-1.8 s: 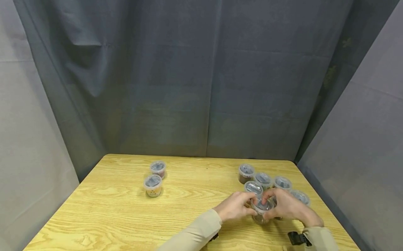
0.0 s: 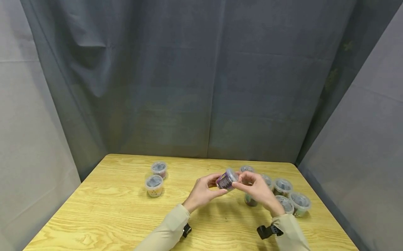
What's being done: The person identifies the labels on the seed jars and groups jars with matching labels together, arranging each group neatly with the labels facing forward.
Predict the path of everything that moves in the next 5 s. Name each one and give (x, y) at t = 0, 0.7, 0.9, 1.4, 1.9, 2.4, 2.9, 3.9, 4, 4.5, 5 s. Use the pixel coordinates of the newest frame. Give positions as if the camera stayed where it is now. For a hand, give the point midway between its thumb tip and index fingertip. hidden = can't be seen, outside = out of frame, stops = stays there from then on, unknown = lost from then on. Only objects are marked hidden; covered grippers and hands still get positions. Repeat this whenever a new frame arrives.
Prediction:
seed jar with purple label: (227, 180) (223, 180) (222, 180) (220, 180) (217, 179) (217, 178) (217, 178) (214, 179) (214, 179) (211, 179) (203, 183)
left hand: (231, 180) (226, 181) (225, 181) (224, 181) (221, 181) (220, 179) (220, 178) (217, 181) (217, 181) (215, 180) (206, 180)
right hand: (241, 182) (237, 182) (236, 181) (233, 181) (231, 180) (231, 179) (230, 178) (227, 180) (227, 180) (224, 180) (216, 183)

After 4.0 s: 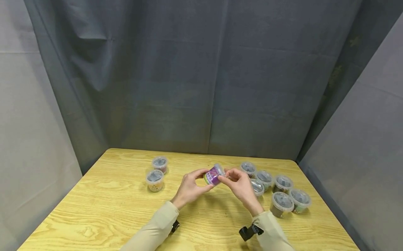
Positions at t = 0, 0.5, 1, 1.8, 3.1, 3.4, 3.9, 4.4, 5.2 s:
seed jar with purple label: (214, 175) (212, 175) (204, 179) (183, 189) (171, 180) (175, 174) (179, 168) stops
left hand: (218, 177) (215, 176) (206, 176) (186, 186) (173, 179) (179, 173) (184, 168) (184, 164) (183, 163)
right hand: (227, 176) (225, 176) (217, 179) (193, 187) (182, 180) (186, 175) (189, 170) stops

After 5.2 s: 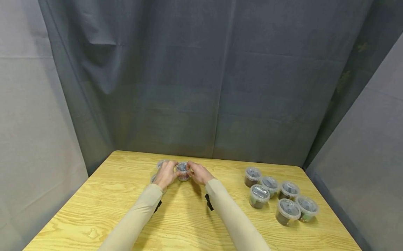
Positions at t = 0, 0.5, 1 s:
left hand: (187, 166) (186, 165) (199, 166)
right hand: (194, 171) (196, 166) (212, 171)

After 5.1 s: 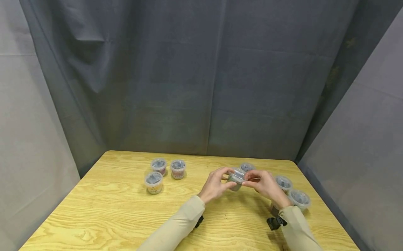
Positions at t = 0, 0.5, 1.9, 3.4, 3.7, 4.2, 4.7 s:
seed jar with teal label: (237, 179) (234, 177) (227, 177) (221, 172) (220, 172) (219, 171) (215, 174)
left hand: (241, 176) (238, 172) (230, 178) (224, 175) (223, 174) (222, 174) (218, 173)
right hand: (247, 180) (247, 180) (240, 179) (233, 173) (233, 173) (233, 173) (227, 174)

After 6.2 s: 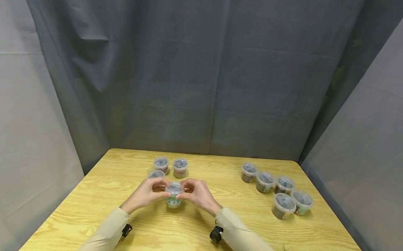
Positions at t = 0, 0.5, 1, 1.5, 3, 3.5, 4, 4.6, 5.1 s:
seed jar with teal label: (174, 195) (157, 198) (149, 199) stops
left hand: (177, 189) (158, 197) (149, 200) (148, 200) (177, 182) (195, 179) (213, 177) (228, 178) (239, 176)
right hand: (185, 192) (169, 198) (161, 200) (160, 201) (188, 182) (207, 179) (220, 181) (239, 179) (253, 171)

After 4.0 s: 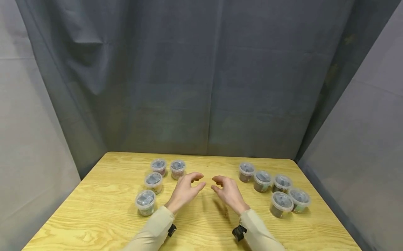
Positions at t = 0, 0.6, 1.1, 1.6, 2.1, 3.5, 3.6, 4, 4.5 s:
seed jar with purple label: (246, 172) (246, 172) (246, 172) (246, 172) (243, 172) (229, 171) (229, 170) (227, 168) (225, 167)
left hand: (210, 177) (225, 178) (237, 176) (244, 172) (246, 175) (234, 167) (234, 165) (232, 163) (229, 166)
right hand: (217, 181) (236, 179) (251, 170) (254, 170) (251, 173) (238, 170) stops

